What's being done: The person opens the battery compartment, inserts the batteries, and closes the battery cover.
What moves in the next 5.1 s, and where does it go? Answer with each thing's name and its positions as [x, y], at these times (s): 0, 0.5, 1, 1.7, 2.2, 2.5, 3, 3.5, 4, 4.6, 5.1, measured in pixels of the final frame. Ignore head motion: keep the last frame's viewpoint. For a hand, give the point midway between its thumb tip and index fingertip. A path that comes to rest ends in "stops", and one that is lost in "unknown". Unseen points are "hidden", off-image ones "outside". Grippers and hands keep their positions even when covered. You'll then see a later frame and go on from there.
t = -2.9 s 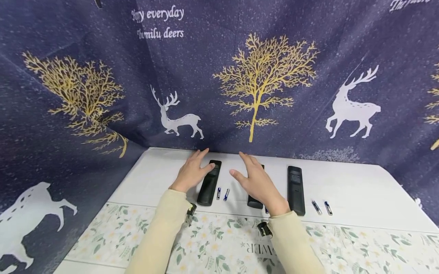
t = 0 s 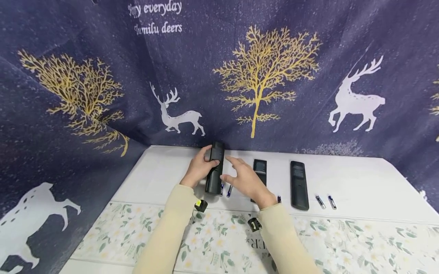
black remote control: [215, 168] [219, 165] [222, 163] [225, 164] [225, 164] [225, 165] [222, 165] [222, 164] [221, 164] [219, 162] [217, 161]
black battery cover: [214, 181] [218, 179] [222, 177] [225, 179] [225, 177] [225, 178] [223, 178] [224, 177] [234, 169] [242, 178] [239, 189]
left hand: [214, 153] [215, 148] [217, 145] [219, 147] [218, 147] [218, 147] [216, 147] [215, 147] [214, 146] stops
right hand: [222, 166] [221, 167] [223, 168] [225, 174] [224, 174] [224, 175] [224, 175] [222, 173] [234, 164] [244, 171] [238, 182]

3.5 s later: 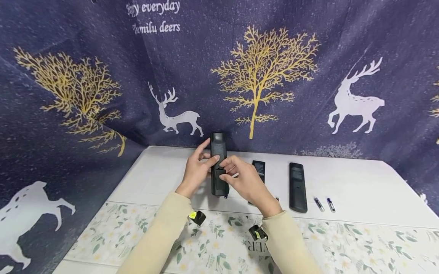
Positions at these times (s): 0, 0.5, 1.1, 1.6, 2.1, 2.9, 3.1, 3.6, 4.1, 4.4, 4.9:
black remote control: [219, 164] [218, 164] [216, 163] [214, 162] [214, 162] [214, 162] [214, 161] [212, 160] stops
black battery cover: [221, 177] [230, 170] [240, 180] [236, 191] [236, 193] [236, 196] [232, 197] stops
left hand: [212, 147] [211, 146] [210, 146] [208, 145] [208, 146] [209, 144] [208, 144] [206, 143] stops
right hand: [219, 174] [231, 164] [242, 172] [236, 183] [236, 186] [236, 186] [232, 184] [221, 181] [217, 184] [217, 187] [217, 192]

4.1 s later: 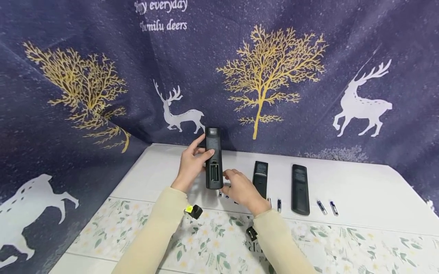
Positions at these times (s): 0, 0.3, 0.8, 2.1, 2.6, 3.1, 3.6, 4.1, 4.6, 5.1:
blue and silver battery: [220, 193] [220, 193] [220, 193] [221, 193] [225, 181] [232, 171] [230, 170] [224, 170] [219, 172] [217, 172]
right hand: [220, 183] [220, 187] [220, 191] [215, 188] [224, 179] [232, 170] [231, 168] [226, 167] [220, 168] [219, 168]

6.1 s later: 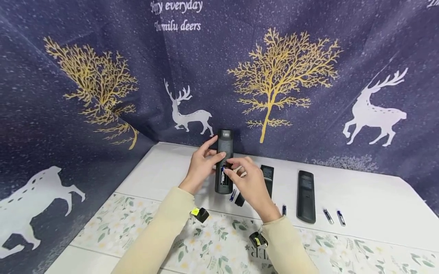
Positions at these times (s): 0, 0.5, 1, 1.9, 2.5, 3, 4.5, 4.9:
right hand: [225, 167] [232, 156] [233, 155] [231, 156] [233, 157] [233, 158] [234, 183] [234, 192]

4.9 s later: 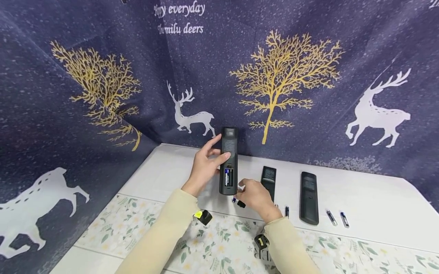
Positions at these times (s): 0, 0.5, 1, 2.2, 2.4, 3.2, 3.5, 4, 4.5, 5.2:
blue and silver battery: [235, 199] [236, 196] [236, 196] [243, 170] [239, 171] [230, 173] stops
right hand: [236, 193] [234, 198] [232, 193] [241, 171] [238, 171] [230, 179] [226, 181] [228, 179] [232, 165] [233, 163]

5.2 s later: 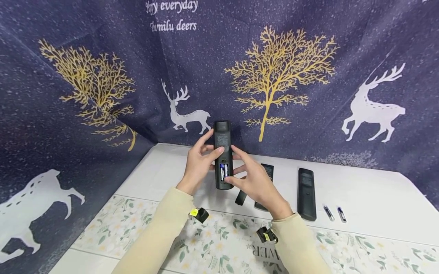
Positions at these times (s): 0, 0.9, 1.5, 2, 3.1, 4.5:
black battery cover: [241, 198] [241, 198] [241, 198] [241, 197] [237, 196] [228, 174]
right hand: [229, 161] [234, 161] [243, 179] [242, 191] [235, 191] [228, 169]

